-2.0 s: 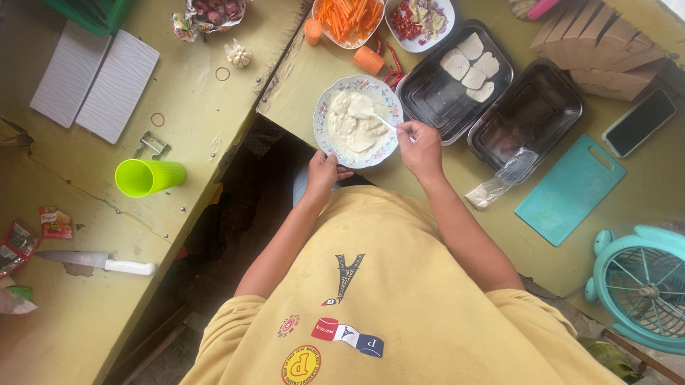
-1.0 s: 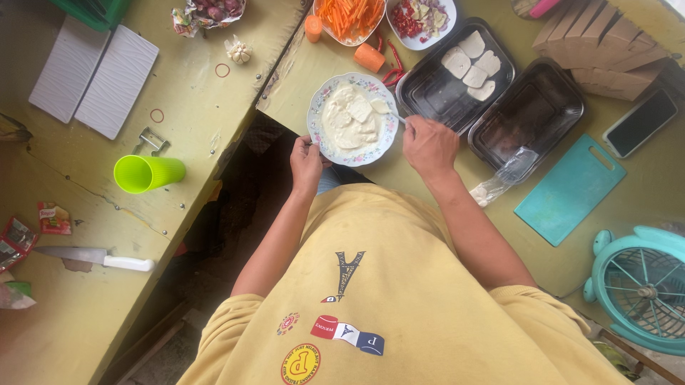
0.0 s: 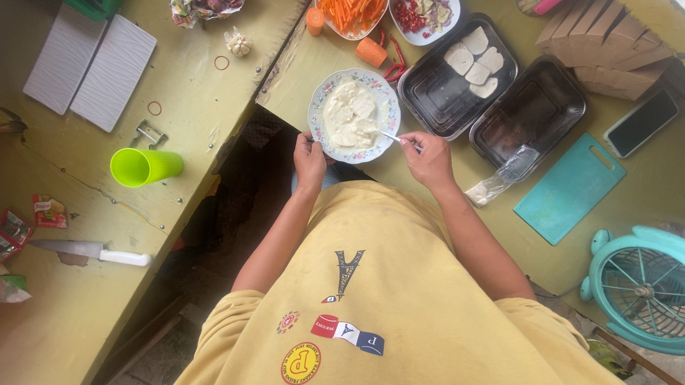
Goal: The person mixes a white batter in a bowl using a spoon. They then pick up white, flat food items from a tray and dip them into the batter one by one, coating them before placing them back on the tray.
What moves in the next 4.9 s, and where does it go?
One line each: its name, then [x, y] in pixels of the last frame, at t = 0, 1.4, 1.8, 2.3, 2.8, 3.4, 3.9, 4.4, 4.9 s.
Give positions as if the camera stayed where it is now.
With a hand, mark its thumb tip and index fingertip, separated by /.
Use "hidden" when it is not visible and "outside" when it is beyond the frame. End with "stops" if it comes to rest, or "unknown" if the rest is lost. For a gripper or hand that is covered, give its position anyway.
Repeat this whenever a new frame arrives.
metal spoon: [384, 134] [369, 113] [363, 125] [362, 129] [384, 124] [387, 113] [396, 110] [383, 112] [396, 95]
right hand: [401, 140]/[400, 138] [385, 119]/[386, 117] [381, 128]/[380, 126] [379, 131]/[374, 133] [404, 133]/[403, 129] [407, 122]/[403, 124] [406, 118]/[407, 114] [401, 116]/[400, 117] [413, 106]/[414, 103]

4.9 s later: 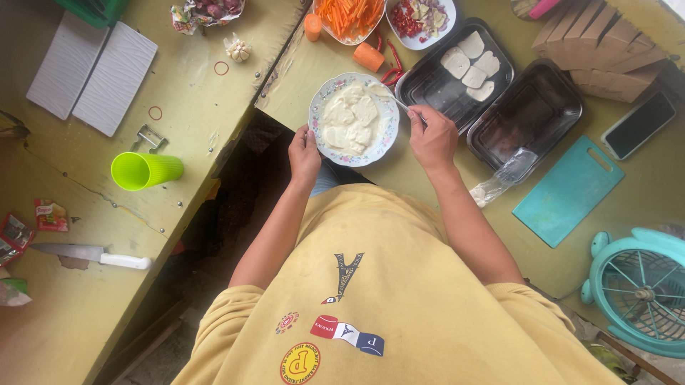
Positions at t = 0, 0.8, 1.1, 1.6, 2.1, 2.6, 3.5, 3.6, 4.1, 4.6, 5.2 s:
metal spoon: [395, 101] [368, 113] [373, 118] [395, 118] [392, 129] [394, 118] [383, 126] [387, 123] [397, 122] [390, 122] [385, 124]
left hand: [312, 131]/[317, 125] [316, 136]/[318, 124] [313, 137]/[318, 128] [317, 135]/[319, 125] [318, 145]/[320, 136] [313, 144]/[316, 135] [318, 140]/[320, 135] [318, 140]/[320, 134] [317, 141]/[322, 135] [319, 145]/[323, 142] [325, 110]/[320, 97]
right hand: [411, 111]/[412, 108] [385, 121]/[385, 120] [389, 121]/[389, 120] [405, 127]/[405, 125] [404, 140]/[403, 138] [411, 134]/[411, 132] [400, 135]/[397, 133] [402, 133]/[400, 132] [409, 129]/[409, 125] [402, 137]/[404, 137] [391, 154]/[388, 146]

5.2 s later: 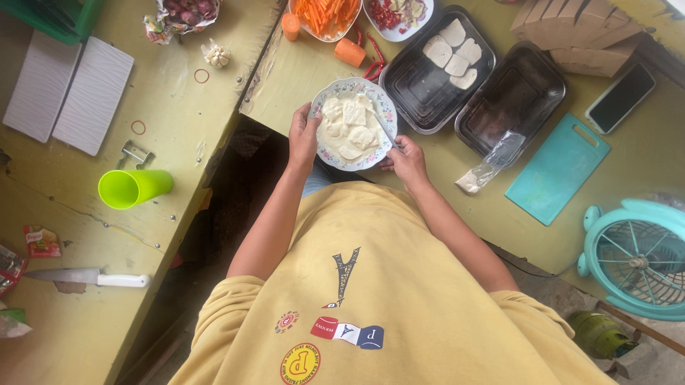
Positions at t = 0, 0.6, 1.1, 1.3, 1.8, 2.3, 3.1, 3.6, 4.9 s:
floral bowl of white batter: [352, 124] [349, 125] [337, 120] [328, 116] [323, 126] [333, 131] [329, 130] [333, 135] [325, 122]
metal spoon: [380, 123] [377, 118] [382, 117] [367, 133] [364, 123] [346, 139] [342, 145] [359, 142] [375, 142]
left hand: [317, 117]/[311, 105] [303, 109]/[311, 107] [282, 103]/[299, 97] [274, 106]/[292, 98] [260, 106]/[286, 102] [272, 105]/[299, 101] [270, 103]/[294, 101] [274, 102]/[299, 102] [268, 107]/[289, 103]
right hand: [389, 152]/[386, 144] [393, 147]/[387, 138] [403, 137]/[403, 133] [380, 152]/[381, 151] [385, 154]/[382, 151] [373, 168]/[372, 162] [372, 161]/[370, 162] [376, 161]/[377, 157] [392, 166]/[390, 165]

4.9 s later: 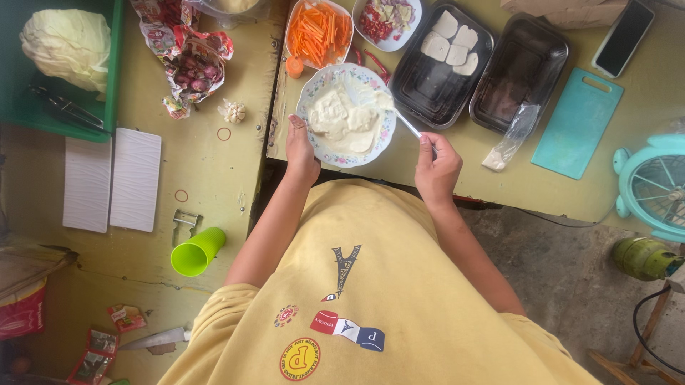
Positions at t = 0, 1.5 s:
floral bowl of white batter: [346, 114] [342, 129]
metal spoon: [400, 117] [367, 119]
left hand: [290, 116]/[307, 108] [306, 146]/[317, 141]
right hand: [424, 135]/[421, 135] [384, 149]/[383, 147]

